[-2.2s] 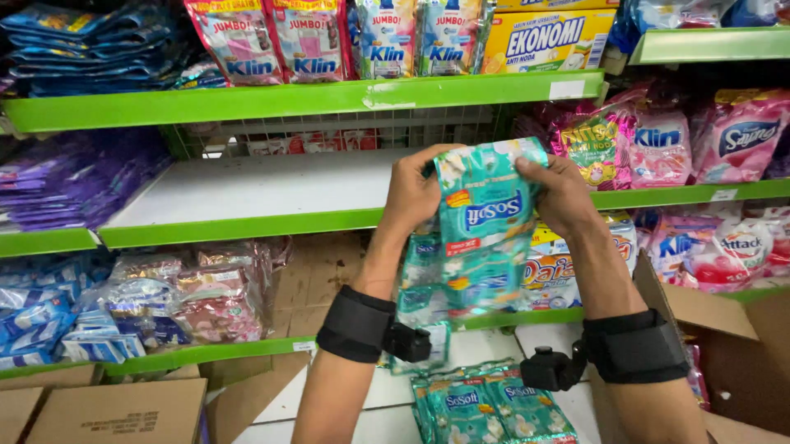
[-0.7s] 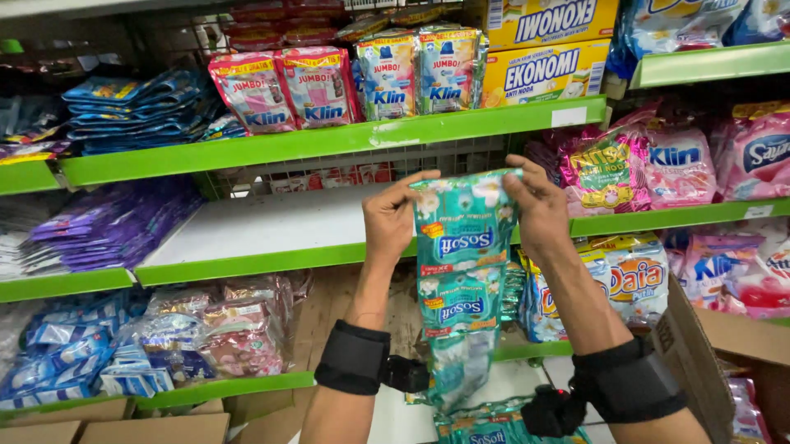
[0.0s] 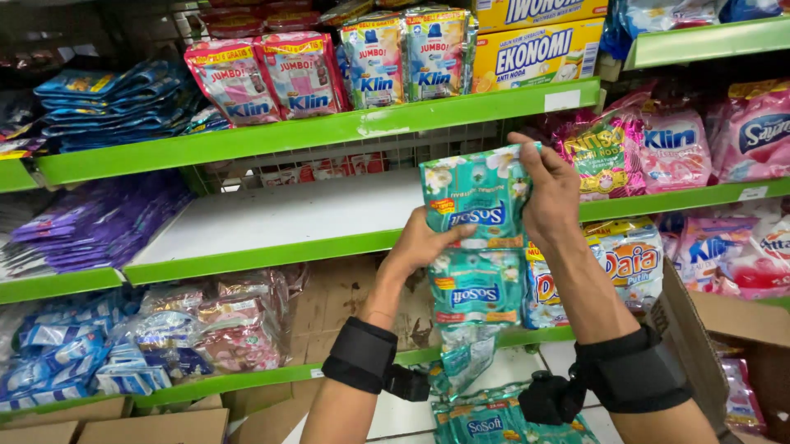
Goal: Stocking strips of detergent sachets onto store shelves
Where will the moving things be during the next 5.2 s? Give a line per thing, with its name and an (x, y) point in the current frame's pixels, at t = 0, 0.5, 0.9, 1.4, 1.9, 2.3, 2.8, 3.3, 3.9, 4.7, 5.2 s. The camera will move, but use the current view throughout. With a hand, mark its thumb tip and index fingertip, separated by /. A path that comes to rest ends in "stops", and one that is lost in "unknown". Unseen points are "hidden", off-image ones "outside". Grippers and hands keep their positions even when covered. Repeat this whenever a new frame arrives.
single strip of green SoSoft sachets: (475, 265) (417, 233) (374, 238) (331, 229) (361, 227) (431, 231) (459, 240) (432, 195) (529, 321) (484, 277) (489, 272)
left hand: (474, 233)/(471, 215) (401, 171)/(392, 170) (342, 173)/(334, 164) (283, 163)/(273, 146) (319, 164)/(314, 147) (395, 203)/(394, 185) (442, 213)/(438, 201) (404, 172)/(365, 158) (505, 310)/(499, 297) (449, 254)/(448, 251) (460, 249)/(453, 242)
right hand: (530, 147)/(515, 139) (443, 278)/(438, 256) (444, 366)/(441, 345) (447, 342)/(437, 339) (455, 272)/(432, 264) (504, 168)/(495, 160) (503, 168)/(484, 160) (470, 209)/(473, 185) (538, 309)/(544, 299) (494, 264)/(487, 277) (500, 267)/(500, 265)

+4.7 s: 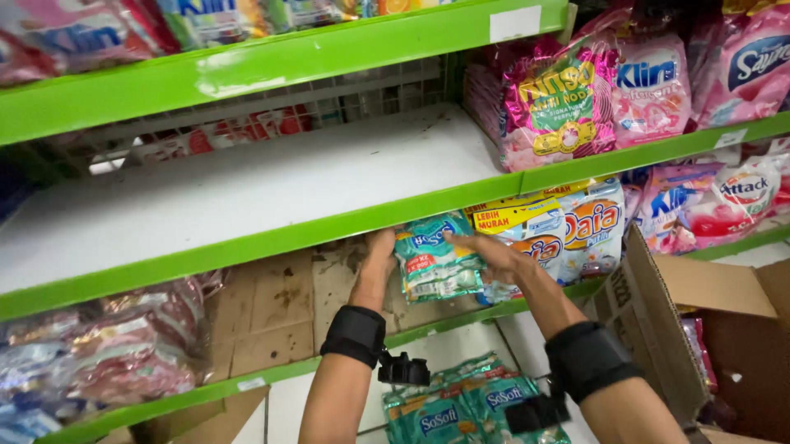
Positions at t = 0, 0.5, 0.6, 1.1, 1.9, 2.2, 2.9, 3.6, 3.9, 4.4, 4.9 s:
single strip of green SoSoft sachets: (437, 253) (444, 242) (443, 235) (435, 233) (437, 230) (434, 227) (436, 219) stops
double strip of green SoSoft sachets: (472, 413) (472, 413) (472, 413) (472, 413) (472, 413) (472, 413) (472, 413) (472, 413) (472, 413) (472, 413) (496, 416)
left hand: (400, 218)/(398, 213) (412, 208)/(405, 200) (408, 205)/(401, 197) (396, 202)/(386, 202) (411, 204)/(405, 199) (413, 203)/(409, 201) (407, 236)/(390, 211) (375, 263)/(365, 247) (371, 266)/(361, 250) (372, 264)/(362, 250) (354, 265)/(343, 251)
right hand: (449, 233)/(442, 247) (457, 233)/(457, 228) (459, 220)/(461, 219) (465, 212)/(462, 210) (462, 221)/(461, 216) (461, 216)/(454, 219) (469, 334)/(475, 328) (508, 411)/(491, 371) outside/(469, 396) (428, 442)/(424, 432) (452, 383)/(442, 352)

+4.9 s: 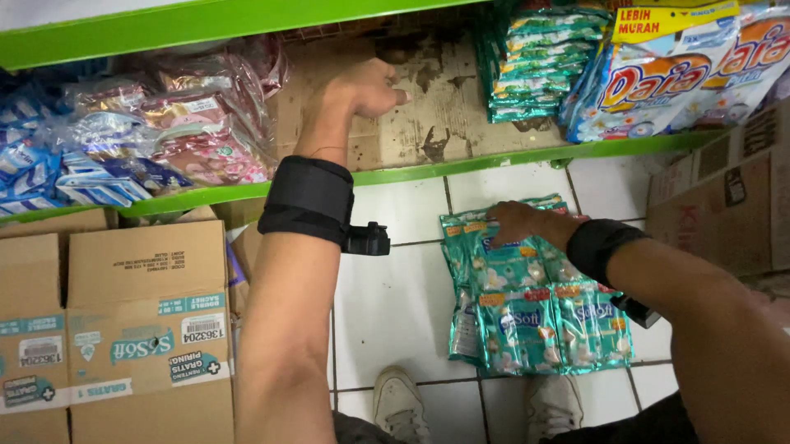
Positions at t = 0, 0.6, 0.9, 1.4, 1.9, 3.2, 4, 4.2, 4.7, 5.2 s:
double strip of green SoSoft sachets: (543, 290) (559, 282) (560, 263) (547, 277) (552, 258) (572, 234) (603, 209) (630, 196) (629, 194) (700, 241)
left hand: (409, 97)/(394, 76) (416, 98)/(404, 73) (477, 169)/(482, 135) (474, 231)/(464, 212) (484, 266)/(474, 255) (469, 123)/(470, 135) outside outside outside outside
right hand: (494, 249)/(487, 217) (535, 226)/(518, 202) (525, 204)/(522, 186) (558, 222)/(579, 218) (590, 225)/(599, 232) (616, 143)/(620, 134) outside outside outside outside

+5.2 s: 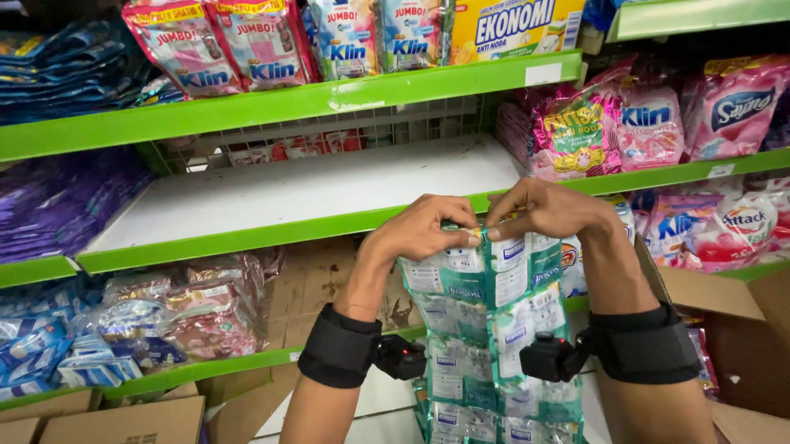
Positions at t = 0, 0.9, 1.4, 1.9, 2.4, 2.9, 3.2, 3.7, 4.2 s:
double strip of green SoSoft sachets: (494, 339) (487, 341) (491, 338) (504, 327) (499, 315) (498, 336) (502, 352) (495, 345) (493, 368)
left hand: (476, 245)/(475, 232) (472, 236)/(473, 230) (465, 228)/(465, 222) (436, 226)/(434, 214) (437, 217)/(433, 204) (397, 214)/(397, 205) (403, 219)/(397, 210) (403, 238)/(403, 225) (419, 328)/(425, 316)
right hand: (495, 238)/(491, 232) (493, 232)/(491, 219) (561, 211)/(561, 212) (550, 161)/(547, 173) (560, 144)/(554, 158) (638, 135)/(636, 157) (644, 135)/(639, 151) (590, 151)/(592, 159) (542, 226)/(550, 233)

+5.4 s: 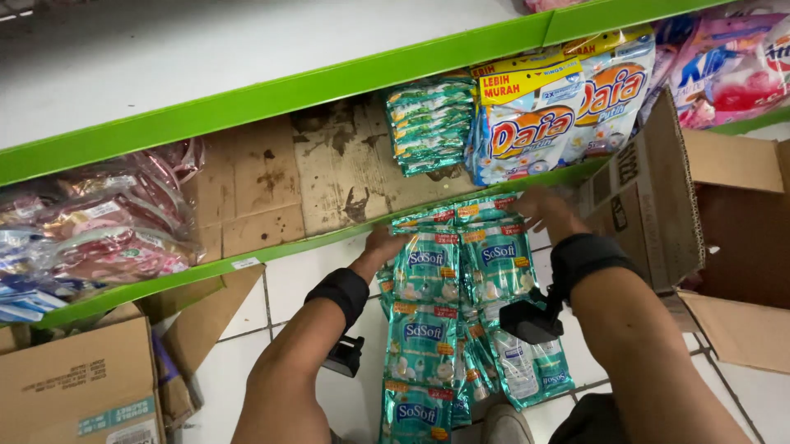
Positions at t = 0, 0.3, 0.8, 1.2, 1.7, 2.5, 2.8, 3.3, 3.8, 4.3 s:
double strip of green SoSoft sachets: (462, 296) (458, 297) (456, 298) (455, 268) (463, 270) (467, 314) (465, 309) (466, 304) (464, 308) (463, 311)
left hand: (410, 236)/(383, 229) (414, 228)/(377, 229) (416, 239)/(388, 230) (402, 188)/(383, 186) (371, 226)/(342, 200) (425, 382)/(425, 372) (425, 364)/(411, 332) (476, 382)/(479, 364) (463, 391)/(461, 378) (454, 394)/(459, 379)
right hand: (501, 207)/(515, 211) (496, 212)/(521, 206) (507, 218)/(512, 215) (511, 135)/(518, 141) (532, 157)/(538, 152) (547, 370)/(551, 363) (510, 383)/(515, 340) (499, 387)/(494, 359) (496, 391)/(486, 377) (494, 397)/(481, 380)

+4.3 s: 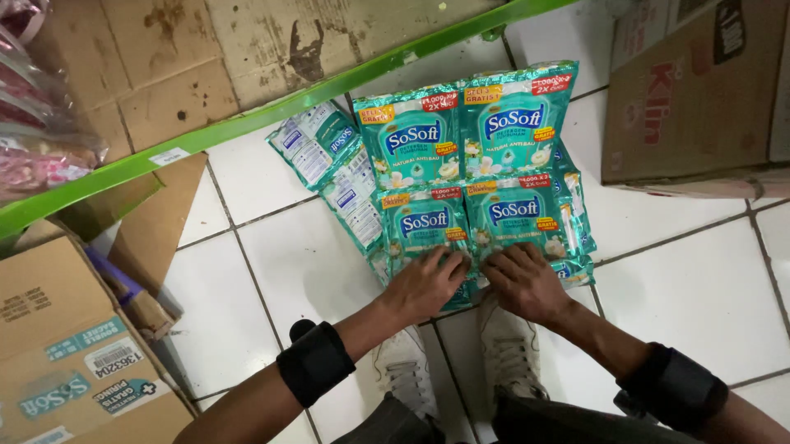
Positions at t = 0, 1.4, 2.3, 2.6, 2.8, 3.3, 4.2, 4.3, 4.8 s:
double strip of green SoSoft sachets: (467, 185) (463, 178) (459, 179) (463, 172) (464, 179) (457, 184) (459, 178) (466, 180) (480, 227)
left hand: (453, 281)/(459, 264) (454, 266)/(458, 254) (458, 274)/(457, 254) (470, 252)/(461, 216) (467, 249)/(465, 221) (443, 262)/(447, 233) (408, 172)/(400, 151) (413, 182)/(406, 155) (424, 255)/(428, 228)
right hand: (499, 283)/(486, 268) (499, 263)/(488, 255) (482, 256)/(477, 237) (485, 245)/(478, 226) (489, 248)/(478, 232) (487, 258)/(482, 238) (518, 146)/(531, 133) (522, 150)/(525, 142) (536, 223)/(527, 206)

